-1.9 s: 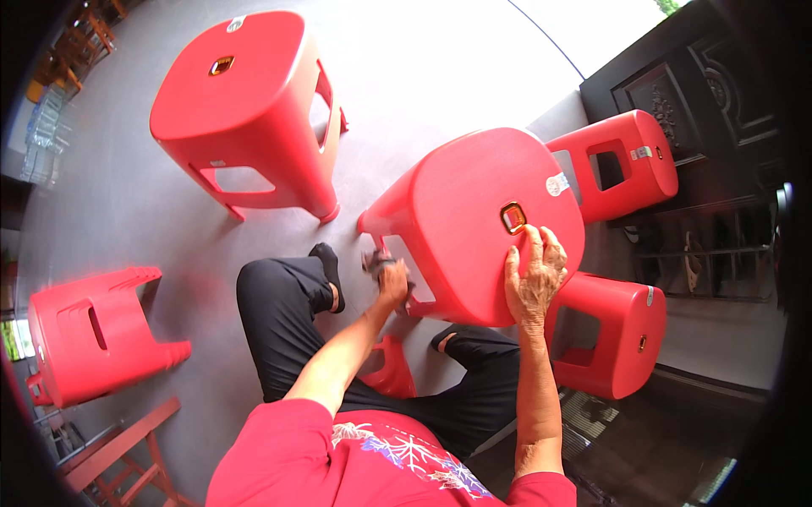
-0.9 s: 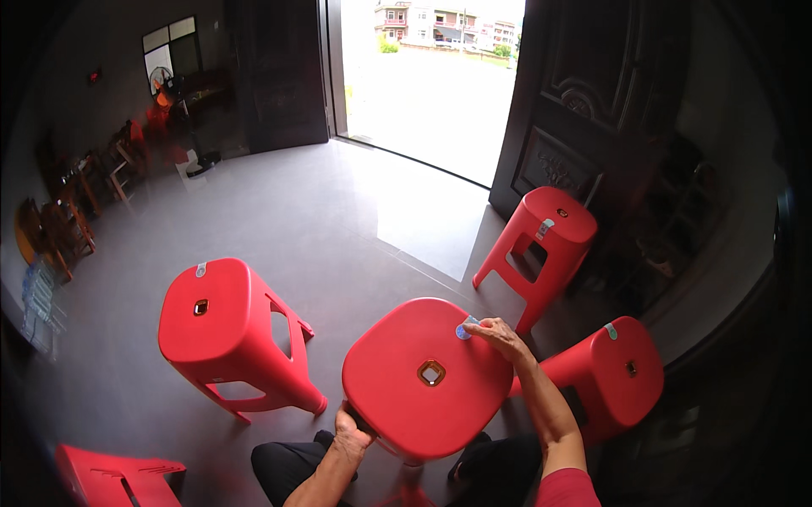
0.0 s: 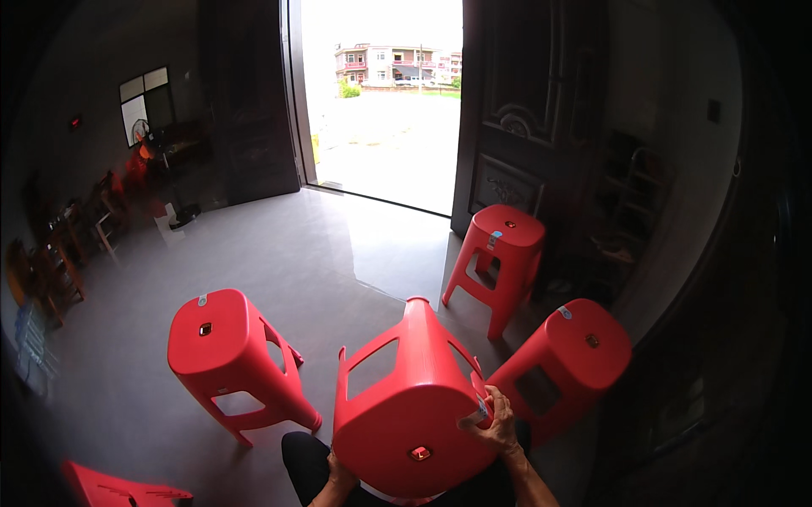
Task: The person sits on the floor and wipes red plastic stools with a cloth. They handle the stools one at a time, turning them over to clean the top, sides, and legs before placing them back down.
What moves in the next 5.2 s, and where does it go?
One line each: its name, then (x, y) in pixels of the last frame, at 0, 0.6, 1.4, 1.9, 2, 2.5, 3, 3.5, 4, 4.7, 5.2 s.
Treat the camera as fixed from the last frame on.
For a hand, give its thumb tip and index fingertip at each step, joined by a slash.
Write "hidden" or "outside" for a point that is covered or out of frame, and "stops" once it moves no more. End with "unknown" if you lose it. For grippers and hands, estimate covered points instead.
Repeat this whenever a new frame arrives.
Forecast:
striped cleaning cloth: (364, 412) (376, 403) (408, 329) (418, 325) (420, 340) (398, 347) (338, 374) (339, 408) (403, 388) (419, 389) (441, 343)
left hand: (343, 444)/(351, 438) (405, 450)/(407, 427) (436, 343)/(421, 342) (436, 352)/(427, 349) (445, 370)/(432, 367) (425, 368)/(427, 367) (347, 378)/(350, 375) (344, 427)/(352, 431) (413, 415)/(416, 393) (432, 431)/(442, 409) (458, 378)/(449, 367)
right hand: (456, 428)/(487, 389) (448, 464)/(462, 417) (447, 473)/(456, 424) (448, 473)/(455, 425) (448, 474)/(454, 426) (453, 473)/(461, 429) (462, 474)/(471, 424) (461, 470)/(472, 418) (460, 471)/(472, 419) (455, 470)/(474, 421) (445, 468)/(461, 417)

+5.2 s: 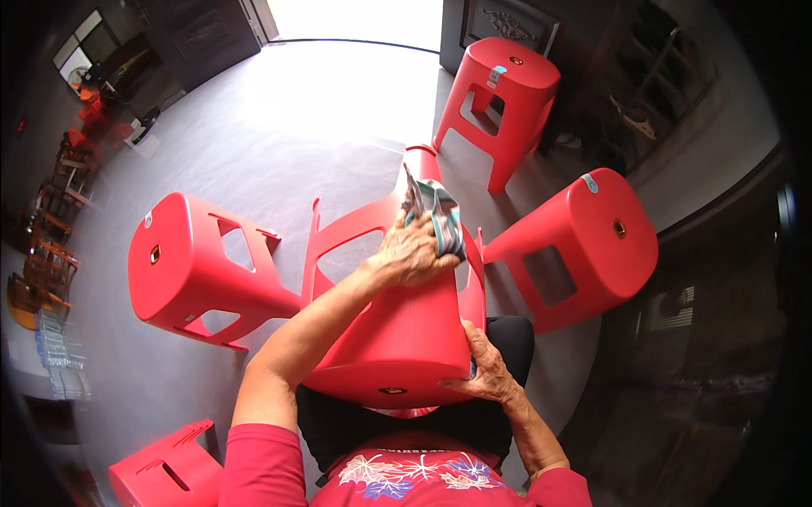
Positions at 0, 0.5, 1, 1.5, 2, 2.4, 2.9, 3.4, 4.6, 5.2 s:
red plastic stool: (398, 304) (408, 296) (400, 300) (387, 307) (382, 302) (376, 300) (405, 308) (391, 297) (403, 285) (395, 289)
striped cleaning cloth: (433, 213) (435, 189) (406, 210) (431, 223) (360, 217) (381, 197) (444, 228) (417, 316) (430, 226) (449, 236)
left hand: (457, 265)/(445, 244) (437, 286)/(434, 242) (371, 292)/(371, 294) (354, 307)/(344, 321) (355, 324)/(346, 334) (341, 320)/(342, 321) (351, 312)/(350, 314) (318, 310)/(338, 311) (402, 359)/(372, 362) (401, 363)/(373, 364)
right hand: (442, 386)/(462, 319) (412, 230)/(414, 203) (378, 242)/(380, 218) (423, 225)/(420, 216) (347, 262)/(342, 247) (383, 212)/(384, 195) (437, 244)/(431, 233) (411, 343)/(414, 326) (416, 244)/(416, 222) (443, 257)/(457, 234)

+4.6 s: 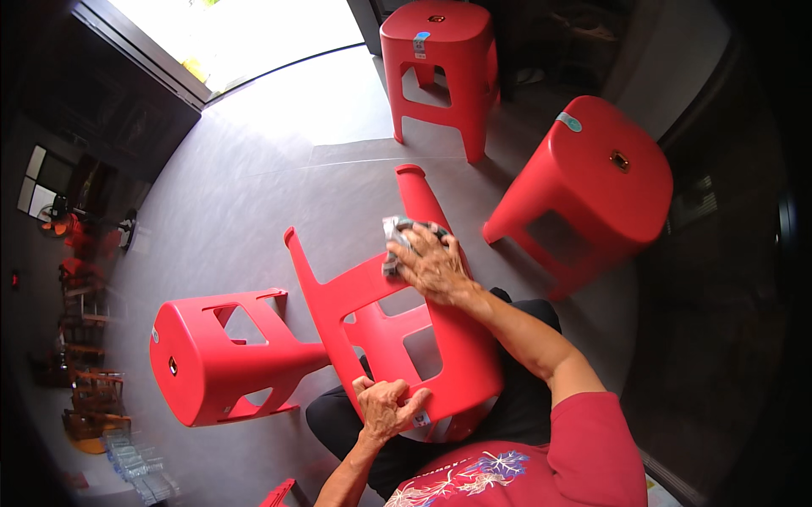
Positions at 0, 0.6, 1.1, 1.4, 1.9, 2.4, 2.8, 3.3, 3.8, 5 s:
striped cleaning cloth: (409, 242) (436, 239) (419, 234) (328, 310) (435, 251) (470, 305) (427, 323) (364, 262) (450, 227) (335, 264)
left hand: (428, 392)/(401, 404) (430, 394)/(403, 404) (438, 393)/(414, 399) (438, 393)/(420, 393) (442, 386)/(422, 389) (403, 398)/(395, 407) (406, 378)/(416, 379) (381, 370)/(400, 365) (379, 367)/(399, 363) (374, 362)/(394, 358)
right hand: (402, 267)/(393, 244) (438, 264)/(444, 234) (416, 267)/(413, 236) (329, 333)/(321, 320) (436, 269)/(433, 247) (467, 292)/(465, 294) (426, 312)/(433, 304) (372, 288)/(362, 262) (452, 246)/(443, 228) (346, 294)/(328, 277)

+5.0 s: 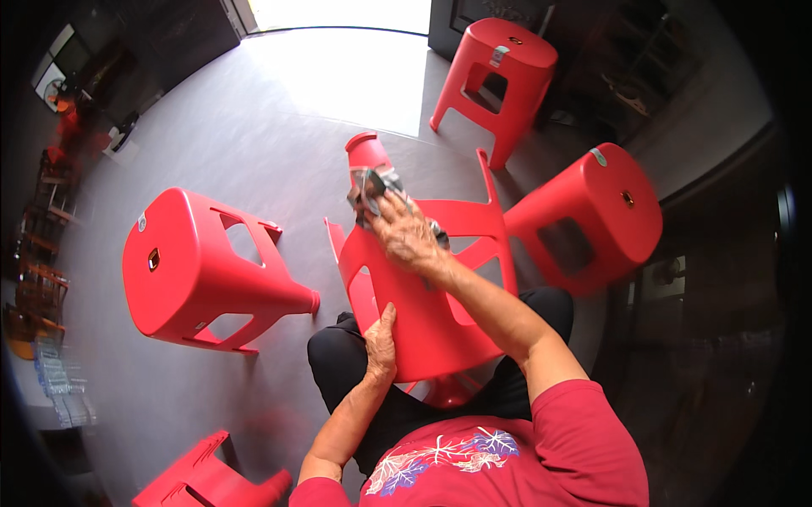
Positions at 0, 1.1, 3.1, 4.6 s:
red plastic stool: (425, 273) (436, 265) (425, 269) (414, 260)
striped cleaning cloth: (381, 200) (504, 282) (434, 204) (435, 335)
left hand: (387, 306)/(403, 309) (371, 296)/(384, 291) (455, 339)/(425, 354) (362, 314)/(382, 307)
right hand: (382, 231)/(368, 211) (505, 264)/(494, 259) (424, 228)/(416, 206) (434, 377)/(422, 368)

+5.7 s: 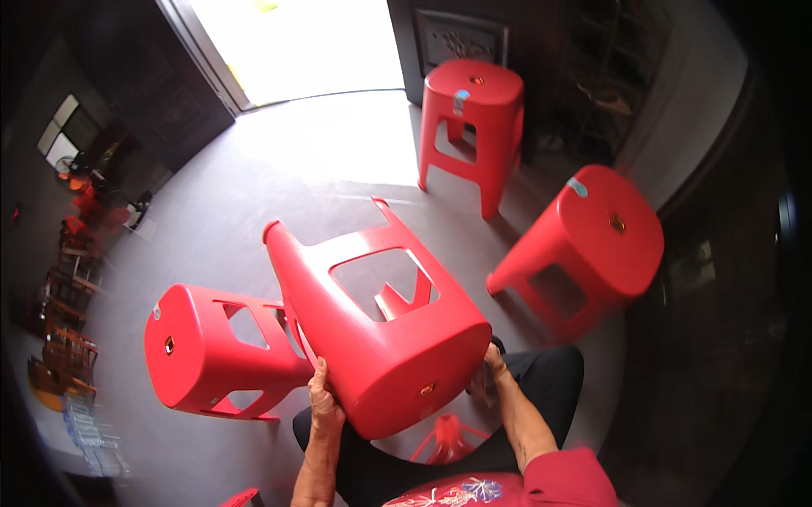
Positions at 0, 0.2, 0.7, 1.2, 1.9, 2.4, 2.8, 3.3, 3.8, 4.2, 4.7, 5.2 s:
red plastic stool: (381, 323) (382, 326) (408, 317) (352, 307) (505, 254) (587, 211) (591, 202) (595, 222) (583, 244) stops
striped cleaning cloth: (481, 380) (491, 384) (505, 383) (496, 393) (643, 487) (662, 380) (664, 342) (655, 322) (635, 317) (656, 264) (627, 274) (605, 282)
red plastic stool: (221, 351) (221, 351) (221, 351) (221, 351) (221, 351) (221, 351) (221, 351) (221, 351) (221, 351) (221, 351) (221, 351) (198, 363)
left hand: (317, 361)/(336, 353) (300, 341)/(320, 335) (342, 376)/(339, 356) (265, 400)/(264, 372) (273, 266)/(331, 235) (537, 137)/(549, 145) (557, 146)/(559, 151) (583, 157)/(577, 165) (574, 192)/(567, 193) (561, 201)/(553, 199) (419, 262)/(419, 268) (185, 393)/(201, 391)
right hand: (472, 337)/(466, 334) (477, 344)/(470, 335) (491, 334)/(488, 321) (450, 412)/(483, 333) outside/(696, 404) (700, 306)/(698, 289) (695, 268)/(691, 265) (685, 261)/(673, 262) (660, 273)/(663, 275) (647, 271)/(657, 255) (630, 262)/(636, 245) (609, 251)/(610, 239)

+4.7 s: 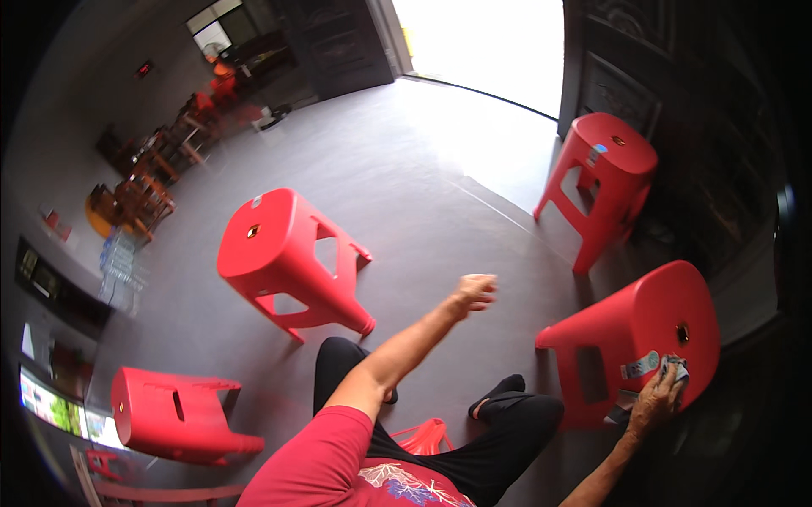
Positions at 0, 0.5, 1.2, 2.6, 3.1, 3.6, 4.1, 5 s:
striped cleaning cloth: (653, 384) (632, 380) (309, 275) (332, 267) (567, 345) (494, 358) (493, 366) (433, 294)
red plastic stool: (289, 260) (254, 260) (205, 242) (137, 213) (353, 269) (369, 314) (370, 317) (345, 332)
left hand: (494, 276)/(492, 282) (239, 278)/(254, 285) (228, 251)/(238, 257) (88, 206)/(105, 197) (290, 237)/(317, 234) (352, 313)/(361, 309) (353, 311)/(363, 308) (389, 327)/(372, 299)
right hand: (662, 375)/(675, 361) (650, 354)/(657, 342) (297, 237)/(310, 241) (278, 89)/(291, 98) (578, 237)/(573, 233) (486, 309)/(490, 298) (489, 305)/(491, 298) (423, 339)/(420, 309)

